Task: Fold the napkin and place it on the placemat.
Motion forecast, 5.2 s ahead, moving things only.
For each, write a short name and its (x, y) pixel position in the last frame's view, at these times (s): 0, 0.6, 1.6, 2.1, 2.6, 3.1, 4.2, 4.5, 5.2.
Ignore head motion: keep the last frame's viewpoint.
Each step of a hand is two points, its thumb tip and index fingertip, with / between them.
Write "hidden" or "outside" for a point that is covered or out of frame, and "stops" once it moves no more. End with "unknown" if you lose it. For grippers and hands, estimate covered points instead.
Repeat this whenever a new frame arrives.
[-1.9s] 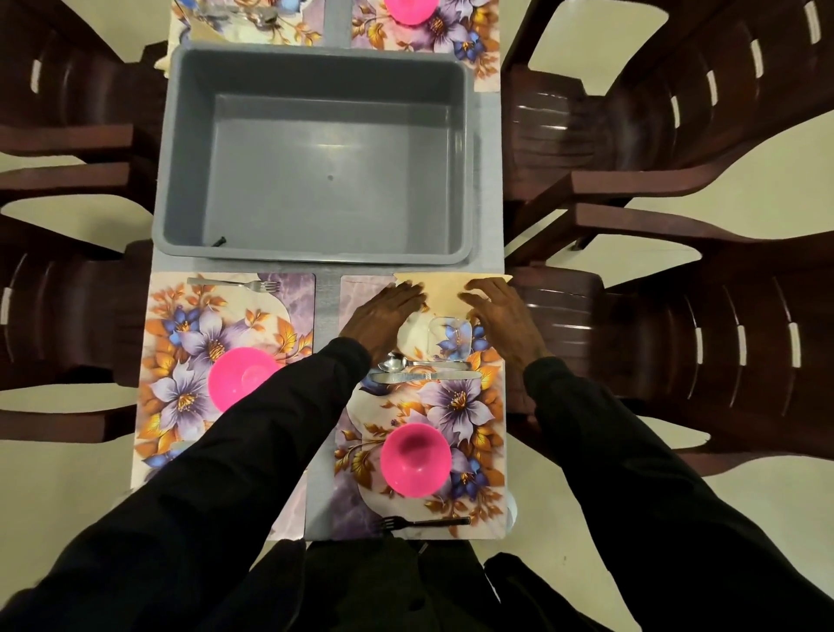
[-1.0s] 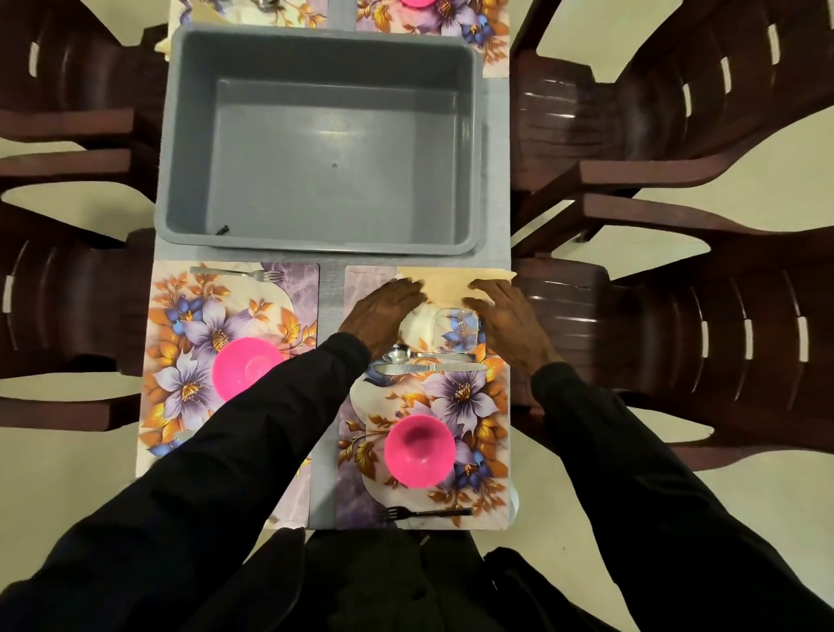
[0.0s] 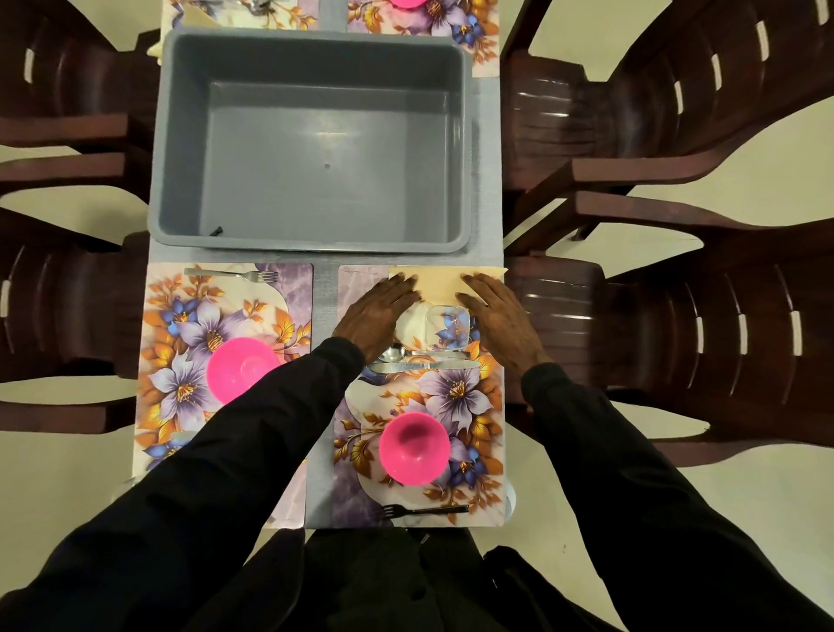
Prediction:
left hand: (388, 331)/(415, 293) (387, 336)/(424, 300) (376, 338)/(402, 296) (352, 364)/(365, 332) (304, 464)/(307, 431) (205, 527)/(213, 498) (326, 400)/(334, 374) (354, 353)/(381, 312) (395, 334)/(428, 282)
right hand: (472, 329)/(463, 297) (476, 325)/(460, 305) (485, 324)/(488, 297) (473, 361)/(480, 343) (459, 416)/(443, 396) (341, 492)/(329, 468) (484, 395)/(484, 386) (493, 339)/(492, 301) (466, 323)/(456, 284)

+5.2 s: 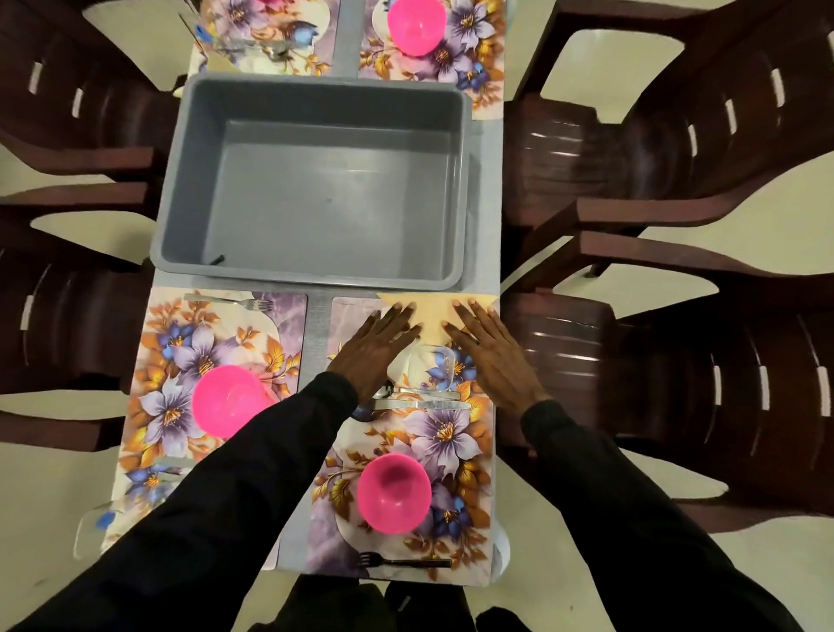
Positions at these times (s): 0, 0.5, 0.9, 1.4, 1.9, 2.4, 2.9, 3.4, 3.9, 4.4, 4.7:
left hand: (384, 369)/(419, 319) (385, 372)/(422, 321) (387, 376)/(421, 318) (386, 374)/(422, 325) (382, 377)/(416, 323) (344, 382)/(371, 334) (278, 467)/(289, 428) (37, 597)/(50, 552) outside/(3, 571) (20, 592)/(40, 537) (37, 562)/(55, 518)
right hand: (456, 362)/(448, 321) (457, 363)/(443, 335) (453, 360)/(452, 318) (455, 356)/(450, 322) (458, 361)/(450, 326) (466, 378)/(468, 349) (449, 471)/(439, 437) (258, 568)/(247, 537) (214, 586)/(216, 559) (232, 574)/(228, 542) (227, 570)/(225, 539)

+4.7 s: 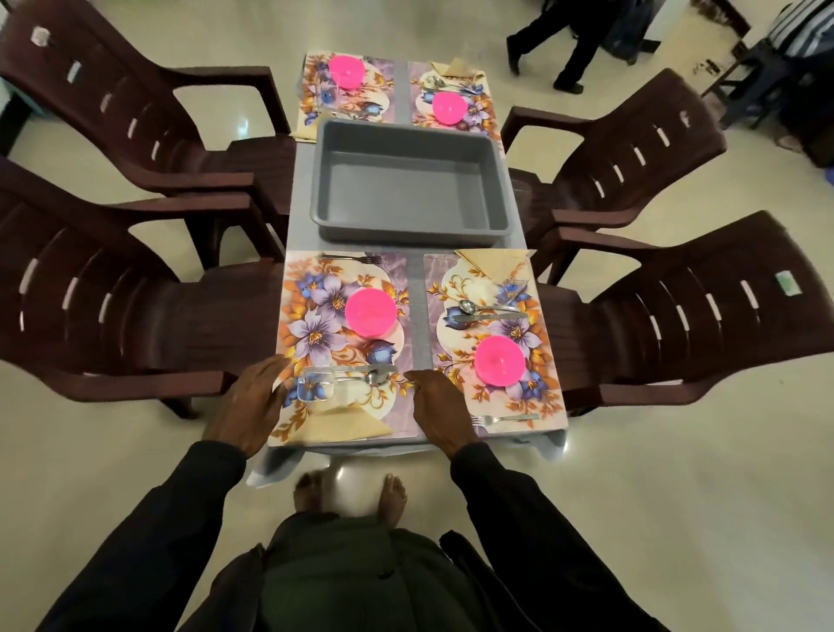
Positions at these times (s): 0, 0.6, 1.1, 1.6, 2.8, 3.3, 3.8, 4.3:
steel table knife: (349, 370) (349, 370) (349, 370) (349, 370) (349, 370) (349, 370) (349, 370) (345, 354)
left hand: (287, 389)/(287, 366) (267, 371)/(273, 355) (272, 354)/(280, 337) (290, 339)/(294, 319) (288, 344)/(295, 328) (274, 390)/(295, 362) (281, 396)/(311, 358) (293, 393)/(312, 355)
right hand: (421, 388)/(411, 374) (401, 374)/(395, 362) (405, 350)/(399, 338) (414, 324)/(408, 318) (392, 308)/(390, 311) (407, 342)/(401, 340) (382, 406)/(381, 368) (388, 390)/(379, 358)

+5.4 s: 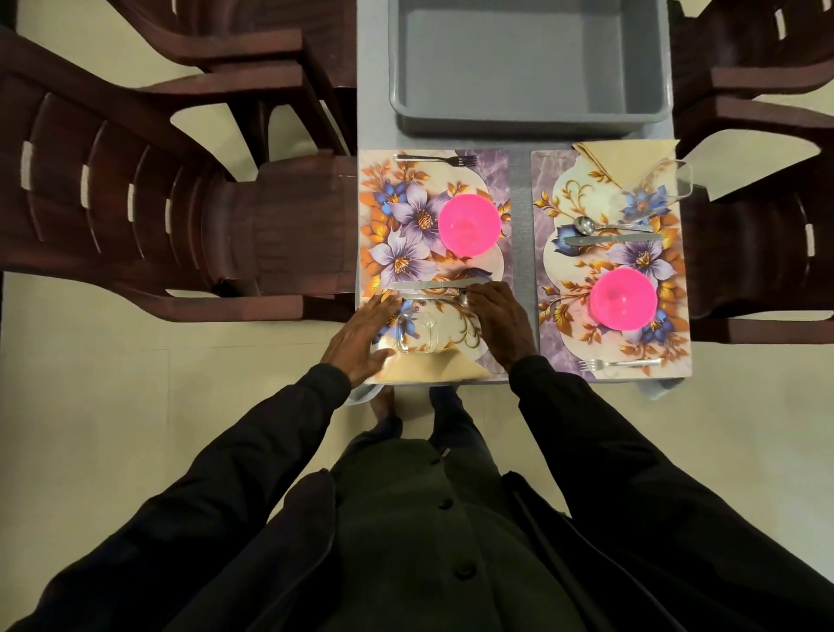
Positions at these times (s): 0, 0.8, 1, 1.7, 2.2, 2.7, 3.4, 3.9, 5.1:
clear drinking glass: (417, 330) (420, 311) (422, 305) (425, 306) (425, 306) (425, 306) (425, 306) (425, 306) hidden
left hand: (396, 350)/(401, 299) (420, 334)/(404, 299) (420, 331)/(403, 294) (385, 383)/(396, 359) (391, 390)/(411, 354) (390, 390)/(411, 345) (384, 383)/(397, 348) (383, 391)/(395, 365) (389, 386)/(386, 356)
right hand: (464, 316)/(467, 300) (457, 383)/(457, 363) (446, 393)/(442, 361) (435, 396)/(428, 363) (436, 386)/(429, 350) (441, 395)/(428, 349) (452, 379)/(449, 350) (448, 390)/(446, 369) (466, 375)/(462, 357)

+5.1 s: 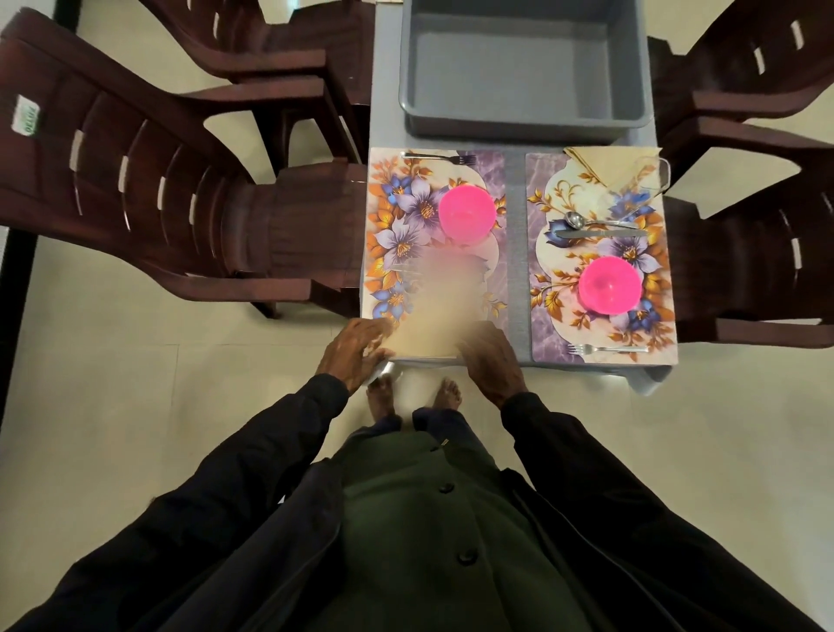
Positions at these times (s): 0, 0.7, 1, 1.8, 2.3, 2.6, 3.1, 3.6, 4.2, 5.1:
left hand: (386, 354)/(386, 325) (418, 300)/(402, 269) (416, 304)/(401, 272) (417, 294)/(401, 267) (399, 311)/(388, 282) (383, 319)/(378, 301) (335, 317)/(340, 307) (313, 330)/(319, 320) (335, 345)/(338, 333) (348, 341)/(348, 328)
right hand: (460, 349)/(457, 332) (459, 292)/(461, 272) (457, 293)/(450, 272) (452, 287)/(452, 269) (461, 294)/(462, 287) (472, 306)/(469, 298) (448, 329)/(449, 322) (425, 351)/(429, 341) (445, 355)/(444, 340) (443, 354)/(441, 336)

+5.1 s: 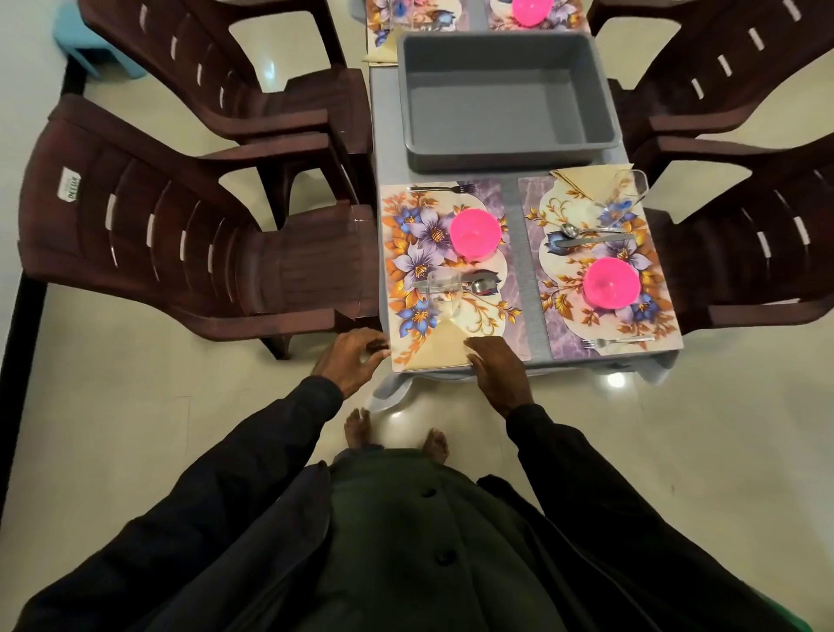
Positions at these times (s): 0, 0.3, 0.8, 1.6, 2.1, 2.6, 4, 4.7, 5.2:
folded beige napkin: (440, 351) (440, 351) (434, 351) (415, 352) (412, 353) (417, 351) (422, 351) (431, 352) (431, 352)
left hand: (387, 354)/(384, 343) (388, 352)/(386, 341) (426, 320)/(418, 279) (442, 308)/(435, 274) (440, 314)/(435, 279) (428, 315)/(420, 276) (395, 370)/(398, 345) (395, 357)/(393, 343) (391, 363)/(390, 351)
right hand: (472, 359)/(469, 343) (465, 362)/(462, 344) (455, 363)/(449, 345) (433, 369)/(427, 349) (434, 368)/(428, 347) (449, 368)/(444, 351) (456, 368)/(451, 352) (503, 355)/(500, 344) (484, 362)/(479, 347)

